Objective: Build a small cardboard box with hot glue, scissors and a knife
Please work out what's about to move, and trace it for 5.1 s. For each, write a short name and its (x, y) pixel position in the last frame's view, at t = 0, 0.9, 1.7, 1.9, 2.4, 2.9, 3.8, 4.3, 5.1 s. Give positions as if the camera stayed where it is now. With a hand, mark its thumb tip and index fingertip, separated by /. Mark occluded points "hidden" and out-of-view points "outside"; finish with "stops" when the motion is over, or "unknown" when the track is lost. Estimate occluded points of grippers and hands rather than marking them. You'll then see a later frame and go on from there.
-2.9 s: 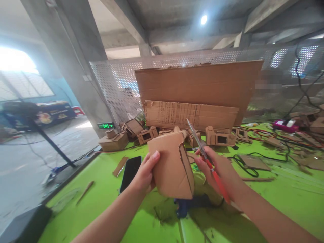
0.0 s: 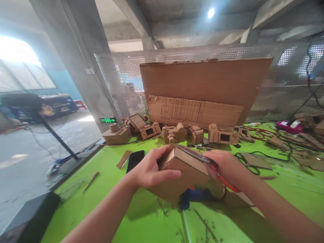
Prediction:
small cardboard box: (181, 172) (173, 155) (174, 148) (180, 151) (178, 149) (183, 157) (171, 145) (171, 145) (157, 137)
scissors with red and yellow handles: (212, 164) (214, 153) (211, 155) (210, 152) (208, 158) (215, 155) (211, 152) (210, 151) (204, 159)
left hand: (181, 174)/(184, 156) (171, 163)/(170, 145) (177, 159)/(171, 142) (178, 163)/(180, 142) (185, 169)/(194, 155) (180, 169)/(176, 146) (169, 147)/(162, 137) (169, 145)/(163, 137) (152, 135)/(160, 135)
right hand: (213, 166)/(210, 172) (213, 156)/(206, 150) (203, 156)/(202, 154) (200, 153)/(195, 157) (193, 156)/(186, 152) (200, 168)/(197, 154) (204, 158)/(203, 147) (203, 155)/(204, 149) (196, 165)/(196, 153)

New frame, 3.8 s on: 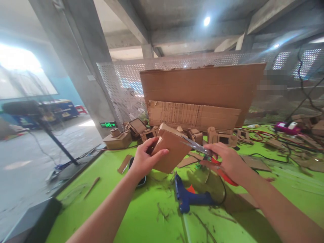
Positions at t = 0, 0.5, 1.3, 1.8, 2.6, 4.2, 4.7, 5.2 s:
small cardboard box: (171, 148) (171, 148) (157, 141) (160, 138) (161, 139) hidden (166, 150) (154, 139)
scissors with red and yellow handles: (211, 155) (210, 154) (204, 162) (206, 161) (208, 159) (212, 160) (224, 142) (204, 160)
left hand: (169, 151)/(163, 141) (169, 149)/(164, 141) (152, 140)/(160, 139) (159, 141)/(158, 138) (165, 146)/(159, 142) unknown
right hand: (203, 161)/(202, 150) (202, 158)/(204, 152) (196, 168)/(196, 156) (197, 164)/(197, 157) (199, 161)/(201, 156) (215, 154)/(210, 144) (216, 143)/(217, 137) (196, 165)/(198, 157)

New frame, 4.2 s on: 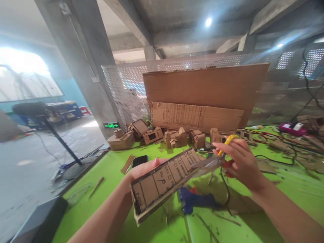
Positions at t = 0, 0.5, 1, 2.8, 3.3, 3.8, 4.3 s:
small cardboard box: hidden (169, 151) (157, 140) (175, 151) (174, 150) stops
scissors with red and yellow handles: (215, 161) (227, 143) (206, 162) hidden (210, 167) (207, 168) (207, 165)
right hand: (218, 155)/(213, 145) (219, 144)/(220, 138) (199, 166)/(200, 158) unknown

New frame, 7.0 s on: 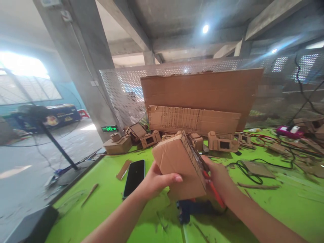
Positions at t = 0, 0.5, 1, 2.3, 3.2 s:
small cardboard box: (180, 165) (178, 168) (170, 157) (168, 161) (172, 163)
scissors with red and yellow handles: (205, 171) hidden hidden (204, 165) (209, 161)
left hand: (180, 178)/(175, 158) (174, 175)/(176, 157) (174, 166)/(164, 142) (169, 166)/(166, 147) (172, 171)/(167, 141)

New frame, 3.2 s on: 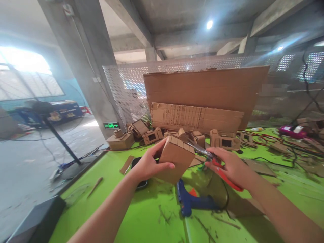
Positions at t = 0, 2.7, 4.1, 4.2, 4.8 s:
small cardboard box: (175, 159) (185, 172) (180, 164) stops
scissors with red and yellow handles: (211, 158) (210, 168) (211, 159) stops
left hand: (175, 167)/(170, 138) (184, 190)/(182, 152) (178, 177)/(180, 151) (172, 172)/(178, 148) (173, 172)/(179, 151)
right hand: (206, 164)/(204, 154) (208, 169)/(198, 165) (208, 161)/(208, 157) (208, 163)/(204, 155) (217, 161)/(209, 159)

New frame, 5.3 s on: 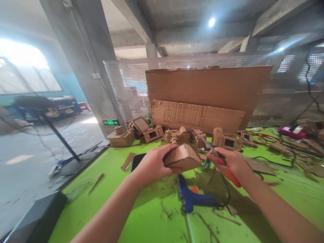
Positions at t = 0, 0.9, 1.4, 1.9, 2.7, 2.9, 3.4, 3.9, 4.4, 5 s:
small cardboard box: (182, 158) (181, 156) (184, 159) (185, 160) (185, 144) (184, 144) (168, 140) (179, 148) (166, 138) (168, 140)
scissors with red and yellow handles: (216, 155) (213, 157) (214, 160) (208, 166) (219, 158) (218, 159) (208, 158) (213, 161) (211, 157) (214, 159)
left hand: (182, 172)/(178, 149) (181, 168)/(175, 134) (182, 173)/(177, 140) (185, 174)/(182, 156) (173, 148)/(172, 140) (169, 145)/(170, 142) (152, 137)/(156, 131) (161, 143)/(165, 134) (150, 136)/(154, 126) (151, 136)/(156, 130)
right hand: (210, 157)/(211, 157) (209, 160)/(204, 152) (208, 163)/(208, 163) (199, 175)/(195, 153) (206, 160)/(205, 151) (203, 163)/(201, 153) (199, 167)/(200, 156) (202, 165)/(204, 163) (203, 163)/(203, 153) (206, 160)/(207, 163)

